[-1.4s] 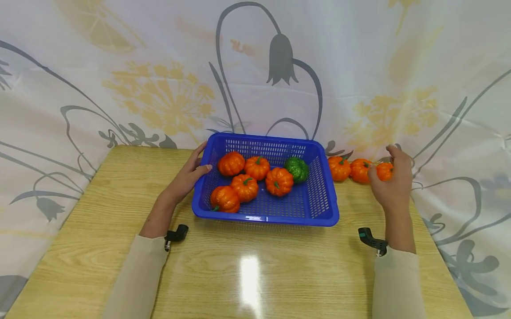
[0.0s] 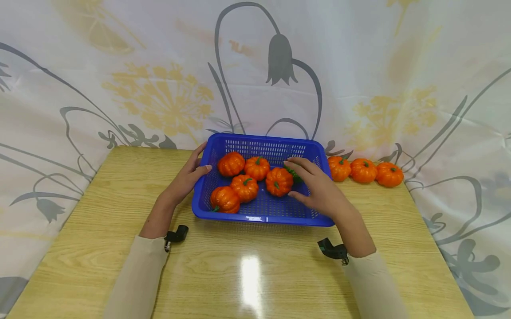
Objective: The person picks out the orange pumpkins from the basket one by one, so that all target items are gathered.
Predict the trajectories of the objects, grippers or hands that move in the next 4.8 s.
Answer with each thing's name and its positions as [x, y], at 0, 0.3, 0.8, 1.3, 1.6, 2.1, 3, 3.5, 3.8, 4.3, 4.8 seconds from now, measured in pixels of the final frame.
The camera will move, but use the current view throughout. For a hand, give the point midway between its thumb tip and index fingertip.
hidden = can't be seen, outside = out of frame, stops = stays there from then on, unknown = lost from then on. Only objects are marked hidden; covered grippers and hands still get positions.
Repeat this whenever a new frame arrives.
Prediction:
small orange pumpkin: [279, 182] [279, 182] [279, 189] [280, 195] [282, 195] [283, 193] [309, 183] [326, 179] [337, 179] [353, 180] [347, 186]
right hand: [290, 179] [282, 184] [283, 190] [281, 195] [283, 197] [285, 193] [309, 186] [326, 182] [335, 180] [352, 180] [344, 186]

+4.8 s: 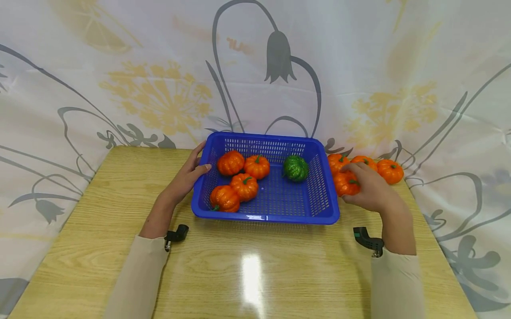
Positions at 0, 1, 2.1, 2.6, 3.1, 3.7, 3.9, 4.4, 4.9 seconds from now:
right hand: [344, 184] [339, 189] [347, 180] [331, 175] [297, 184] [259, 195] [249, 196] [235, 199] [227, 198]

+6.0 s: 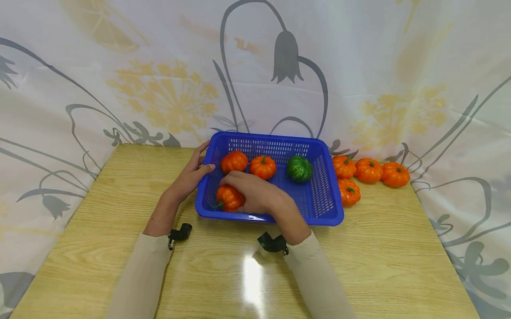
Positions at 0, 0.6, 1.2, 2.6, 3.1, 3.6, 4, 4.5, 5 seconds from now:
small orange pumpkin: [231, 198] [235, 192] [241, 188] [276, 190] [296, 189] [320, 187] [337, 185] [355, 186] [372, 186]
right hand: [230, 199] [236, 194] [241, 187] [276, 189] [297, 187] [322, 188] [340, 184] [358, 185] [374, 185]

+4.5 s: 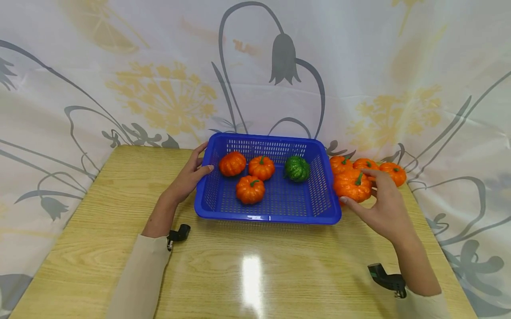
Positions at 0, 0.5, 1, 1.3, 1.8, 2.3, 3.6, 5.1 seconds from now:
small orange pumpkin: [352, 186] [368, 185] [374, 188] [375, 191] [372, 194] stops
right hand: [355, 185] [371, 185] [376, 186] [376, 188] [373, 191] [376, 189] [318, 191] [249, 183]

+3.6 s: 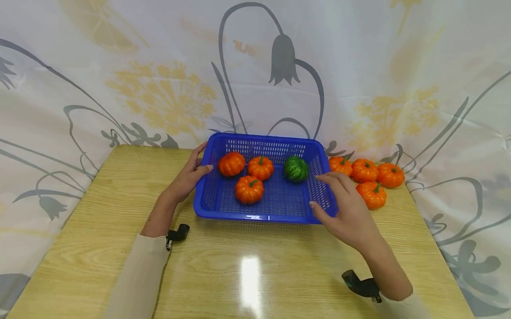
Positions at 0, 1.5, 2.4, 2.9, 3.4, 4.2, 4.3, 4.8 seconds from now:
small orange pumpkin: [249, 190] [249, 190] [248, 191] [249, 193] [250, 190] [261, 188] [263, 188] [278, 186]
right hand: [317, 191] [248, 183] [247, 191] [248, 192] [249, 190] [259, 185] [261, 186] [277, 184]

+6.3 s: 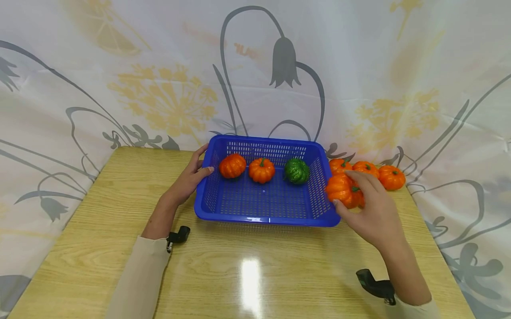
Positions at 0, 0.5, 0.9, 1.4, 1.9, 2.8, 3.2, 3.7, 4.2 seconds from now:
small orange pumpkin: [343, 191] [370, 191] [390, 190] [404, 190] [406, 193] [402, 200] stops
right hand: [342, 187] [370, 187] [389, 184] [403, 184] [407, 189] [401, 196] [401, 196] [401, 188] [381, 180]

